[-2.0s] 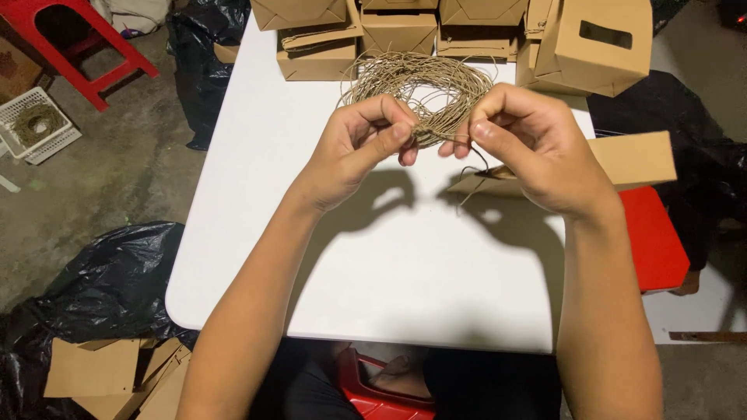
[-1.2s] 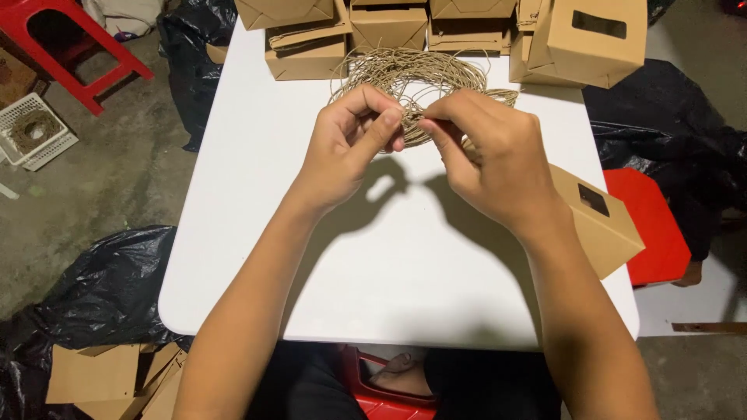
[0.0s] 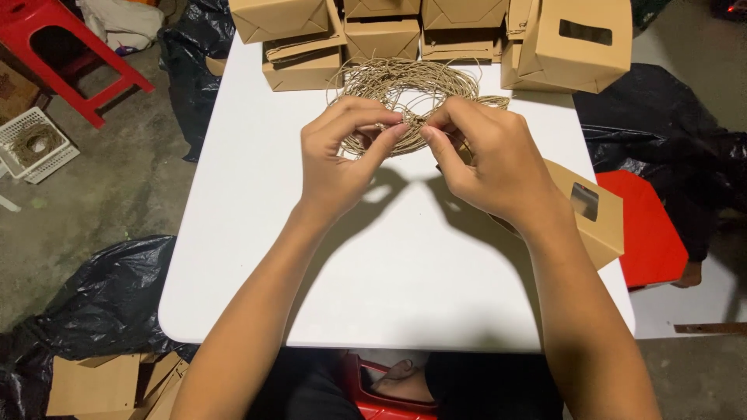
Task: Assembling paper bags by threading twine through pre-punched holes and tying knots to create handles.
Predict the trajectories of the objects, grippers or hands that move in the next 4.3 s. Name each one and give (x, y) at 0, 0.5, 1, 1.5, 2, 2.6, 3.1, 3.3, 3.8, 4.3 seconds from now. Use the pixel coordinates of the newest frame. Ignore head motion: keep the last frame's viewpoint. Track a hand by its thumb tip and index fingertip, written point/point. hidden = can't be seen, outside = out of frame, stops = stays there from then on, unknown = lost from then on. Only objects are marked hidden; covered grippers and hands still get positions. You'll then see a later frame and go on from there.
brown paper bag with window: (572, 212) (573, 211) (579, 212) (566, 207) (567, 203) (575, 203) (571, 202) (571, 204) (571, 202) (591, 185)
short piece of twine: (414, 125) (410, 131) (411, 134) (417, 134) (413, 141) (412, 138) (417, 131) (415, 133) (416, 138) (449, 136)
left hand: (403, 126)/(401, 123) (392, 133)/(392, 130) (375, 133)/(390, 128) (409, 140)/(416, 121) (408, 145)/(410, 144) (398, 136)/(402, 139) (410, 139)/(416, 121) (408, 136)/(412, 129) (406, 147)/(407, 139) (462, 205)/(460, 146)
right hand: (429, 131)/(433, 136) (429, 133)/(436, 142) (432, 136)/(437, 144) (419, 143)/(426, 141) (419, 146)/(429, 145) (423, 137)/(435, 141) (424, 138)/(422, 136) (421, 136)/(410, 135) (430, 135)/(416, 137) (457, 107)/(438, 123)

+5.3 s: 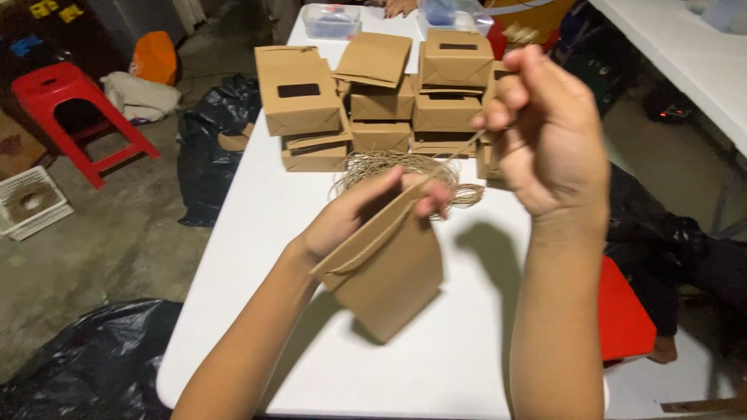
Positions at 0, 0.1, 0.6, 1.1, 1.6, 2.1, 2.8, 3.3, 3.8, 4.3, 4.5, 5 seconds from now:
brown paper bag with window: (385, 264) (371, 268) (362, 286) (367, 254) (375, 214) (372, 210) (369, 195) (379, 204) (370, 209) (371, 213) (369, 219) (370, 236)
short piece of twine: (441, 173) (427, 172) (410, 175) (387, 140) (393, 156) (385, 144) (376, 131) (381, 135) (372, 142) (368, 144) (360, 149) (359, 170)
left hand: (401, 165)/(449, 197) (401, 186)/(406, 224) (391, 196)/(391, 239) (347, 161)/(381, 157) (329, 143)/(335, 131) (323, 142)/(328, 131) (316, 141)/(325, 126) (325, 145)/(333, 129) (320, 145)/(327, 132) (320, 147)/(329, 137) (326, 149)/(329, 139) (340, 164)/(342, 158)
right hand: (526, 52)/(508, 64) (490, 64)/(475, 76) (453, 74)/(444, 80) (455, 75)/(446, 81) (426, 147)/(419, 140) (410, 146)/(417, 147) (405, 122)/(405, 121) (406, 123)/(408, 126) (386, 144)/(390, 130) (390, 137)/(388, 138) (390, 149)/(377, 147) (390, 175)/(386, 174)

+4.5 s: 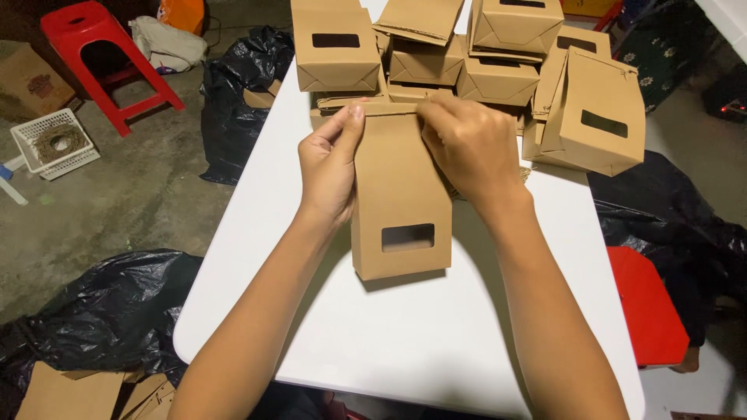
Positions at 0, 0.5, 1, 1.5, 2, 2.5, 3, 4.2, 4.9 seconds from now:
brown paper bag with window: (400, 192) (399, 211) (406, 250) (412, 270) (408, 273) (410, 276) (409, 276) (402, 277) (393, 278)
short piece of twine: (399, 113) (394, 137) (396, 183) (414, 200) (412, 200) (416, 203) stops
left hand: (362, 109)/(365, 99) (374, 129)/(376, 122) (385, 182)/(383, 176) (409, 200)/(407, 198) (398, 208)/(401, 191) (412, 203)/(406, 200) (406, 211)/(411, 202) (402, 203)/(411, 195) (419, 202)/(409, 204)
right hand: (433, 116)/(419, 112) (427, 147)/(423, 144) (423, 194)/(418, 181) (423, 208)/(421, 194) (428, 209)/(413, 200) (425, 209)/(414, 202) (423, 207)/(418, 197) (420, 208)/(419, 207) (424, 202)/(427, 217)

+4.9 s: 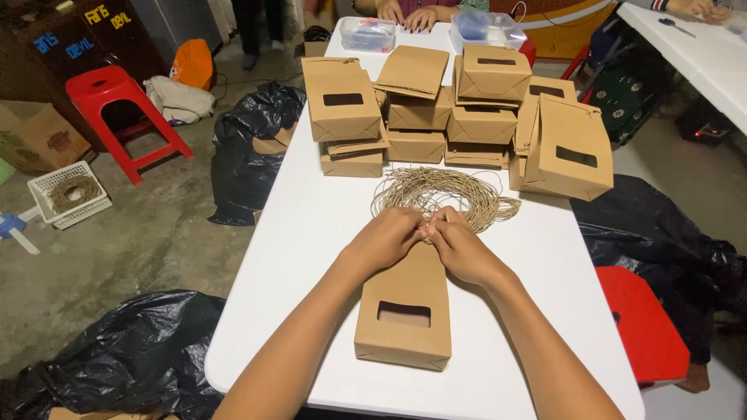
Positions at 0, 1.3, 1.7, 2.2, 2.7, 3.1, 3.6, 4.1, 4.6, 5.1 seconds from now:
brown paper bag with window: (405, 306) (409, 306) (408, 307) (408, 307) (408, 307) (409, 308) (412, 307) (409, 281) (393, 212) (398, 183)
short piece of twine: (426, 233) (422, 236) (422, 236) (423, 236) (426, 236) (428, 238) (427, 236) (417, 206) (359, 150) (373, 124)
left hand: (424, 235)/(416, 236) (415, 235)/(408, 237) (416, 234)/(409, 237) (416, 236)/(408, 239) (417, 238)/(411, 239) (421, 240)/(410, 240) (426, 242)/(414, 236) (410, 211)/(403, 209) (349, 154)/(345, 156) (331, 146)/(331, 136)
right hand: (429, 234)/(432, 247) (428, 246)/(432, 244) (427, 244)/(431, 246) (426, 245)/(437, 249) (433, 245)/(442, 249) (437, 243)/(443, 247) (433, 237)/(437, 239) (439, 209)/(440, 210) (430, 223)/(423, 202) (431, 210)/(434, 179)

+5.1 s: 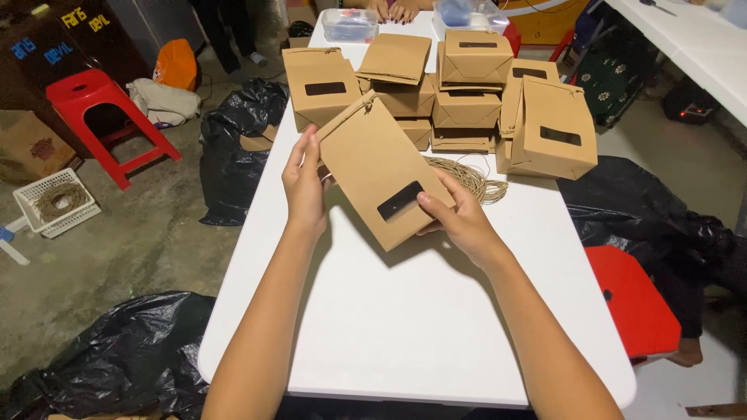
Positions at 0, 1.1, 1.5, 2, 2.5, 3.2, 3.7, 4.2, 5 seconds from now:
brown paper bag with window: (383, 170) (390, 206) (404, 226) (408, 233) (397, 229) (406, 213) (432, 176) (427, 227) (384, 90)
short piece of twine: (355, 112) (343, 164) (350, 195) (353, 209) (345, 204) (353, 179) (380, 129) (359, 220) (344, 174)
left hand: (314, 136)/(314, 127) (340, 149)/(340, 145) (355, 172)/(352, 170) (364, 185)/(365, 183) (358, 174)/(357, 173) (333, 158)/(342, 161) (315, 158)/(325, 159) (362, 180)/(368, 183) (315, 133)/(321, 131)
right hand: (416, 195)/(419, 165) (435, 202)/(424, 186) (452, 210)/(438, 208) (451, 209)/(439, 214) (439, 207)/(426, 211) (455, 197)/(439, 197) (507, 160)/(474, 163) (477, 172)/(457, 187) (451, 190)/(447, 208)

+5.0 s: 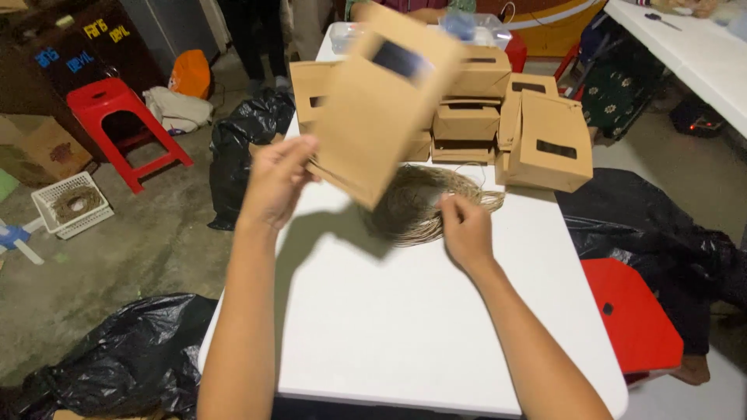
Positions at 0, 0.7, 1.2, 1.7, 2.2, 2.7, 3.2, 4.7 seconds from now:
brown paper bag with window: (379, 105) (306, 72) (316, 73) (320, 69) (334, 75) (329, 83) (325, 78) (332, 78)
short piece of twine: (341, 183) (295, 102) (313, 109) (319, 108) (330, 109) (336, 116) (327, 112) (333, 111)
brown paper bag with window: (310, 96) (310, 96) (310, 96) (310, 96) (310, 96) (357, 132) stops
left hand: (313, 144)/(320, 143) (281, 87)/(279, 96) (298, 96)/(290, 101) (311, 94)/(296, 85) (317, 99)/(307, 84) (313, 103)/(288, 93) (308, 96)/(294, 84) (384, 232)/(389, 227)
right hand: (445, 200)/(441, 218) (428, 209)/(428, 222) (427, 208)/(427, 222) (426, 208)/(426, 221) (427, 208)/(426, 221) (426, 210)/(426, 221) (428, 210)/(425, 221) (394, 237)/(397, 232)

